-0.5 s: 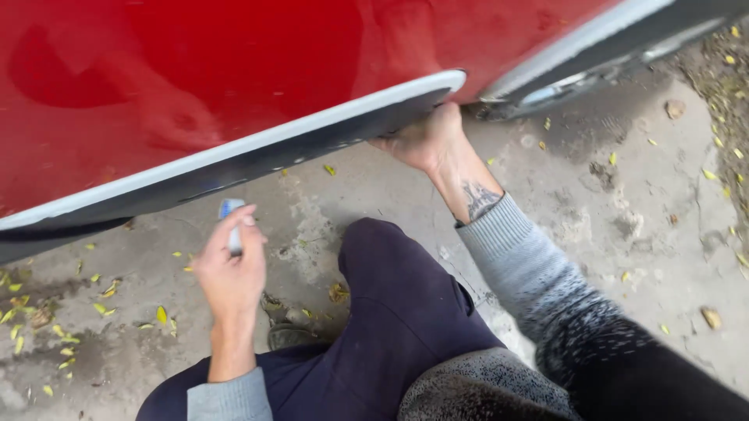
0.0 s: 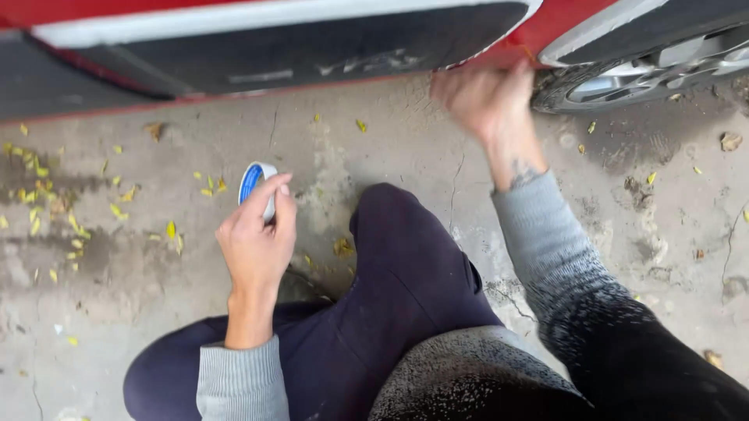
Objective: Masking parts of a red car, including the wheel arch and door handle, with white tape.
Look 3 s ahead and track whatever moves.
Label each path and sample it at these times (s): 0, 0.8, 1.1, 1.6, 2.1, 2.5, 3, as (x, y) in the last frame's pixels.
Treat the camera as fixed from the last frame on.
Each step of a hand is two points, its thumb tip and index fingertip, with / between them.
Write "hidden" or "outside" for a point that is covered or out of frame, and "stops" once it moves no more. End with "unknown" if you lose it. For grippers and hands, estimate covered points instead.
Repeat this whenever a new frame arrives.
white tape roll with blue core: (258, 192) (259, 190) (167, 204) (151, 203) (131, 206) (293, 216) (380, 208)
left hand: (283, 189)/(284, 174) (291, 191)/(293, 176) (182, 196)/(181, 178) (179, 193)/(172, 176) (139, 206)/(137, 188) (312, 241)/(327, 194) (407, 235)/(387, 176)
right hand: (531, 59)/(458, 54) (504, 61)/(433, 63) (457, 85)/(376, 86) (363, 65)/(300, 41) (239, 139)/(214, 137) (329, 230)/(319, 190) (408, 211)/(410, 207)

